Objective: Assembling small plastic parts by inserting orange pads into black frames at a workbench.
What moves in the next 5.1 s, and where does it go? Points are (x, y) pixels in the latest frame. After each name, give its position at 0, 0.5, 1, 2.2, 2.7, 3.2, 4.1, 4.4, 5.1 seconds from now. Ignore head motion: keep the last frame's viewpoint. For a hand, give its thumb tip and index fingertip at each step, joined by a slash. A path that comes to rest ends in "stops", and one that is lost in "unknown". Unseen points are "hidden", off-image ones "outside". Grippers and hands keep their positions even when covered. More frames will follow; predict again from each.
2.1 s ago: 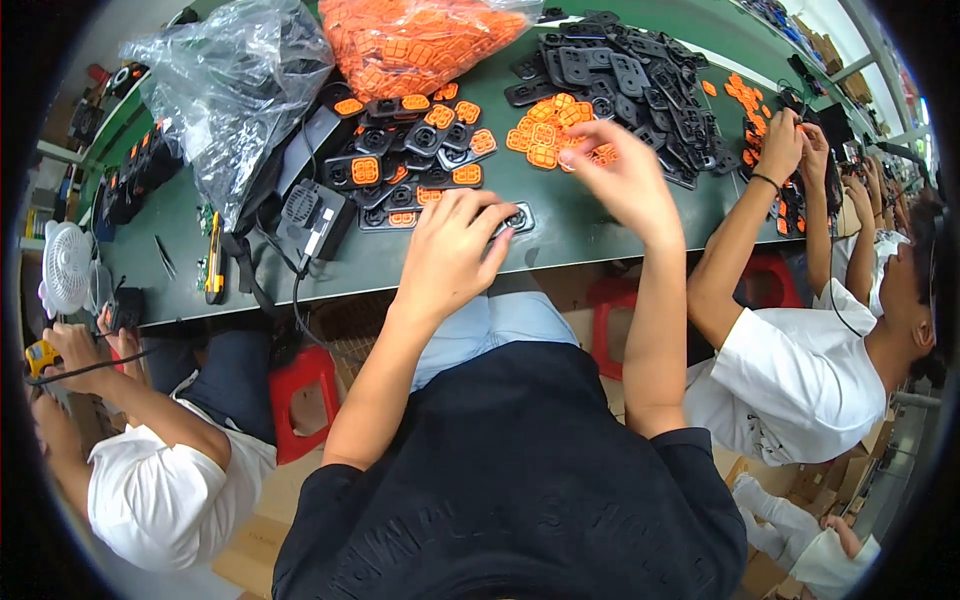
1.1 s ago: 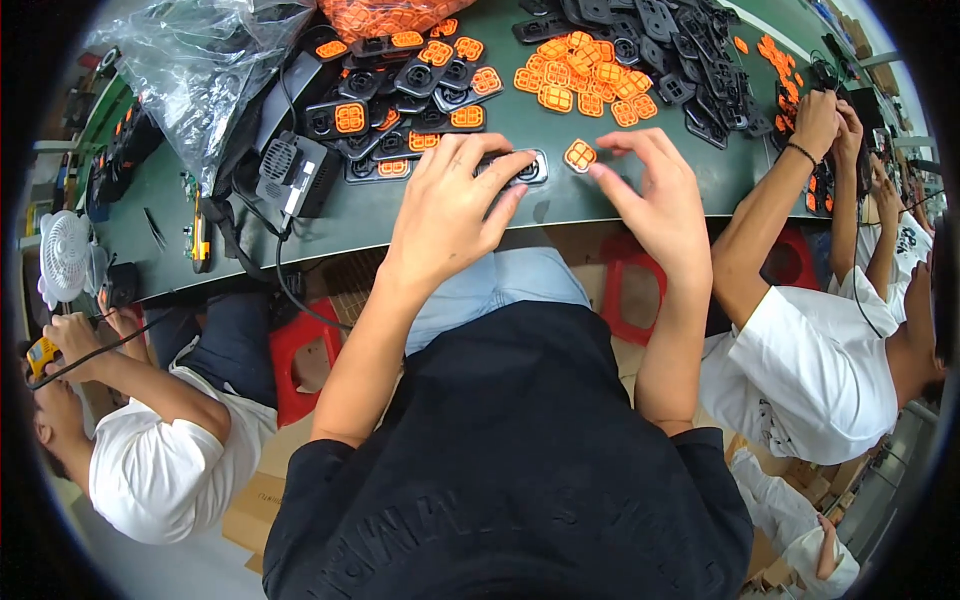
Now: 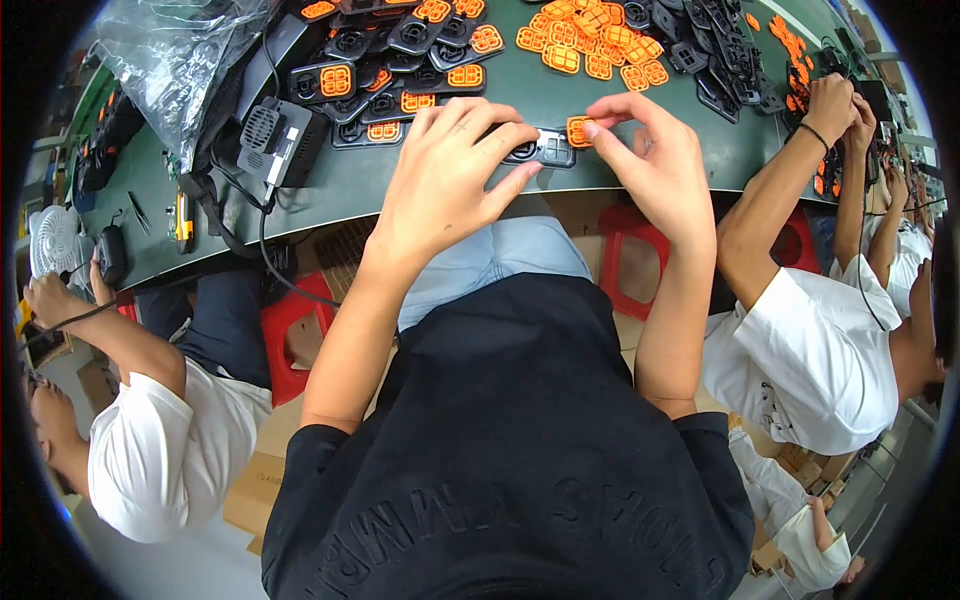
orange pad: (581, 132) (556, 144) (564, 141) (561, 138) (560, 139) (552, 139) (557, 130) (565, 136) hidden
black and silver tweezers: hidden hidden hidden (579, 102) hidden hidden hidden hidden (578, 196)
left hand: (528, 170)/(528, 137) (529, 169)/(524, 137) (531, 172)/(551, 146) (549, 198)/(560, 156) (548, 203)/(552, 163) (545, 199)/(549, 159) (536, 184)/(542, 154) (537, 191)/(540, 157) (517, 195)/(509, 191)
right hand: (593, 133)/(598, 116) (557, 154)/(569, 139) (565, 149)/(574, 122) outside/(635, 81) (572, 32)/(579, 109) (576, 38)/(587, 111) (598, 11)/(619, 88) (679, 10)/(662, 79) (672, 94)/(626, 161)

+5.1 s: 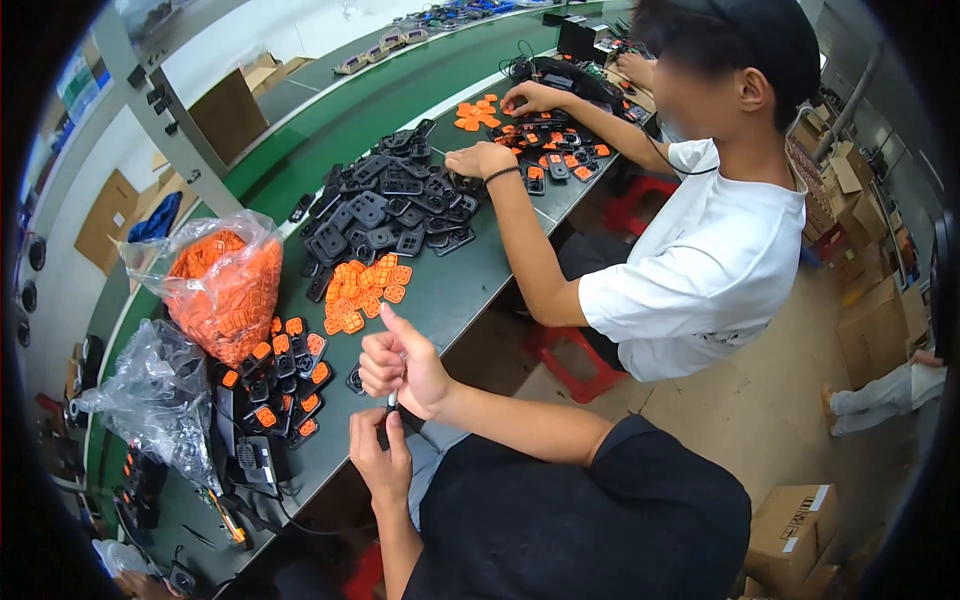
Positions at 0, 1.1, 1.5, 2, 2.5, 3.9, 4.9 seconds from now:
black and silver tweezers: (391, 400) (374, 348) (352, 349) (361, 340) (371, 332) (382, 393) (387, 351)
left hand: (394, 415)/(388, 417) (388, 397)/(374, 381) (390, 398)/(379, 383) (386, 395)/(377, 381) (381, 399)/(375, 385) (392, 405)/(374, 402) (376, 393)/(355, 375)
right hand: (385, 307)/(400, 361) (360, 266)/(394, 307) (349, 266)/(385, 306) (320, 316)/(357, 342) (351, 244)/(388, 285) (371, 287)/(401, 324) (395, 277)/(394, 309)

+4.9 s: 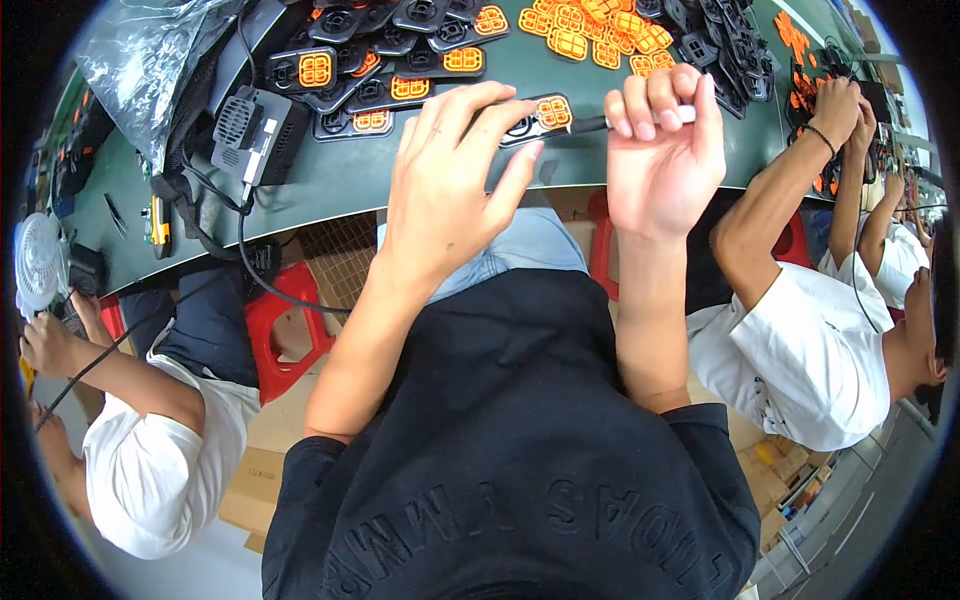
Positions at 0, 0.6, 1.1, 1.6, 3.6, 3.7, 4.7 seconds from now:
black plastic frame: (533, 120) (535, 113) (560, 130) (556, 129) (539, 139) (539, 139) (531, 138)
orange pad: (552, 112) (542, 93) (558, 106) (551, 104) (558, 134) stops
black and silver tweezers: (607, 122) (584, 95) (585, 101) hidden (642, 106) (642, 105) (559, 215)
left hand: (528, 149)/(528, 105) (538, 149)/(526, 109) (561, 174)/(563, 120) (559, 171)/(561, 124) (526, 158)/(532, 127) (526, 158)/(533, 128) (556, 224)/(536, 207)
right hand: (715, 77)/(688, 103) (688, 9)/(677, 96) (716, 39)/(674, 97) (649, 16)/(641, 98) (679, 47)/(660, 44) (679, 47)/(660, 45) (628, 153)/(580, 177)

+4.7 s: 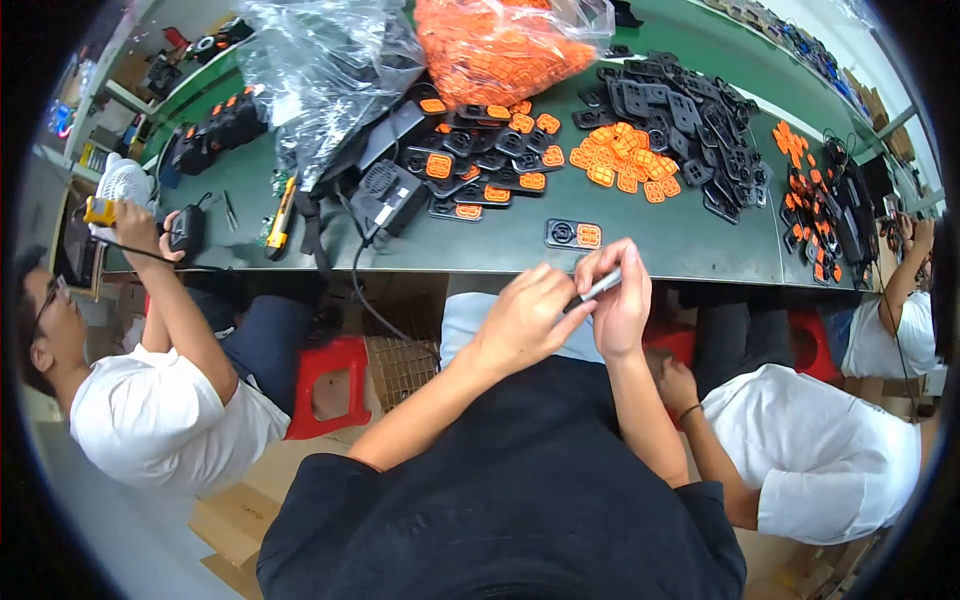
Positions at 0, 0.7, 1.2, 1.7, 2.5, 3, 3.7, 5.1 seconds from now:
black plastic frame: (573, 234) (580, 229) (590, 229) (598, 152) (462, 143) hidden hidden (467, 138)
orange pad: (588, 235) (592, 237) (602, 238) (615, 155) (477, 144) hidden hidden (483, 133)
black and silver tweezers: (590, 292) (477, 283) (514, 204) (534, 260) (541, 256) (500, 225) (542, 216) (539, 124)
left hand: (587, 302)/(574, 288) (484, 299)/(488, 285) (515, 217)/(508, 216) (530, 268)/(512, 272) (539, 266)/(517, 271) (502, 237)/(487, 250) (530, 228)/(523, 233) (545, 138)/(551, 156)
right hand: (638, 245)/(605, 264) (568, 235)/(581, 207) (581, 236)/(590, 211) (594, 167)/(602, 139) (477, 211)/(466, 131) (460, 186)/(454, 136) (470, 170)/(470, 117) (666, 105)/(649, 94)

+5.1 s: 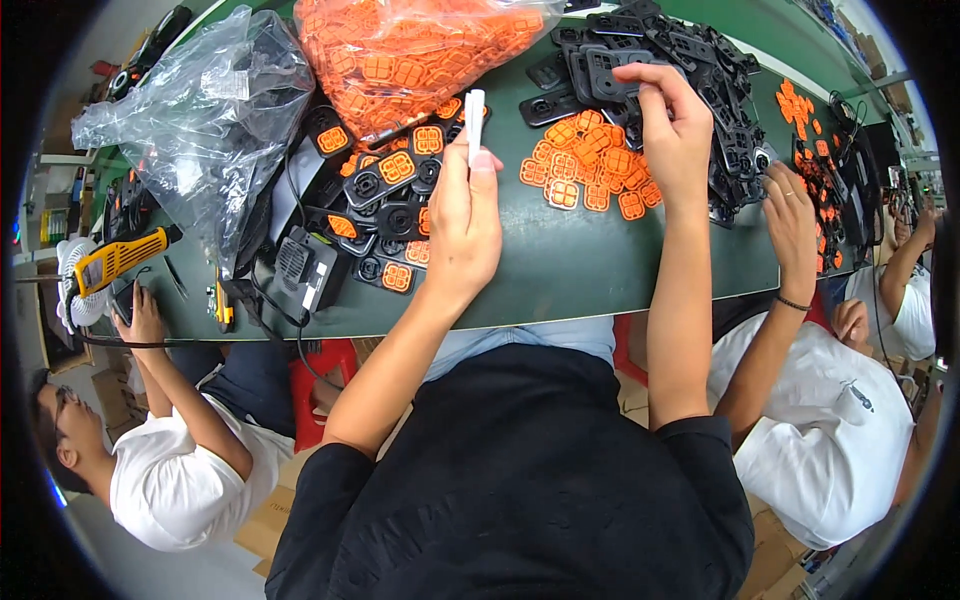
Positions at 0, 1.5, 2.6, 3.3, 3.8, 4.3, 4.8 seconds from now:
black and silver tweezers: (474, 135) (508, 157) (525, 242) (496, 229) (498, 225) (486, 222) (482, 221)
black plastic frame: (615, 72) hidden (559, 250) stops
black plastic frame: hidden hidden hidden hidden (694, 39) (639, 182) (693, 58)
left hand: (482, 159)/(495, 171) (503, 183)/(514, 208) (523, 268)/(517, 262) (498, 258)/(504, 255) (493, 255)/(503, 255) (487, 254)/(496, 253) (485, 251)/(495, 251)
right hand: (646, 85)/(623, 71) (579, 13)/outside (562, 40)/(558, 7) outside (687, 47)/(681, 21) (619, 180)/(620, 143) (684, 58)/(691, 38)

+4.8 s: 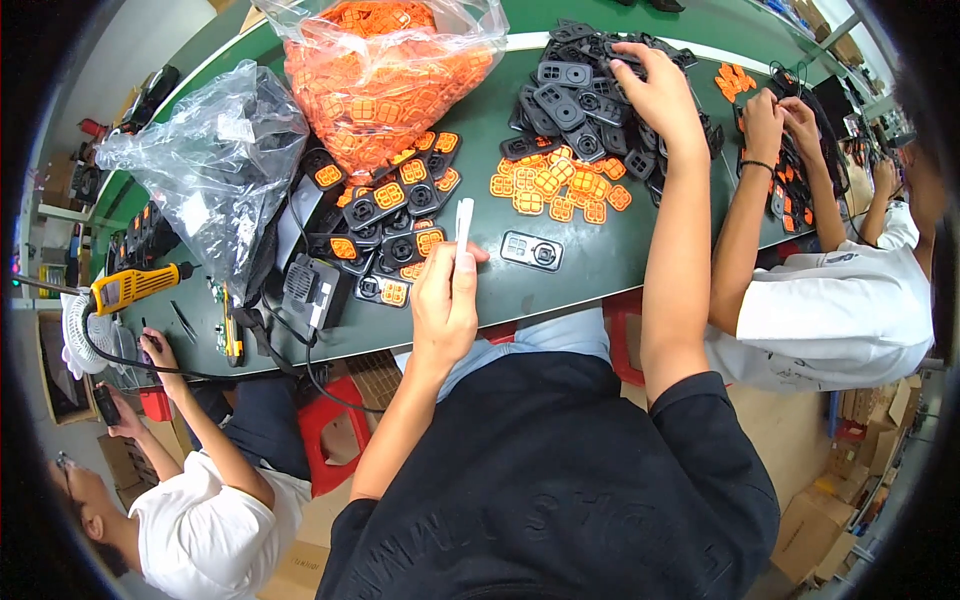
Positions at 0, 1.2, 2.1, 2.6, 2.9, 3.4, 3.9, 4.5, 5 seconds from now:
black and silver tweezers: (462, 232) (642, 216) (654, 215) (615, 228) (615, 211) (617, 213) (611, 197) (622, 200) (649, 186)
left hand: (468, 257)/(477, 258) (521, 160)/(511, 133) (560, 77)/(556, 63) (562, 205)/(550, 169) (558, 187)/(539, 152) (548, 183)/(532, 159) (548, 173)/(528, 151) unknown
right hand: (617, 63)/(621, 45) (631, 203)/(633, 195) (638, 201)/(634, 190) (594, 215)/(599, 191) (597, 200)/(602, 175) (610, 207)/(609, 188) (607, 198)/(605, 181) (613, 191)/(626, 177) (626, 185)/(631, 177)

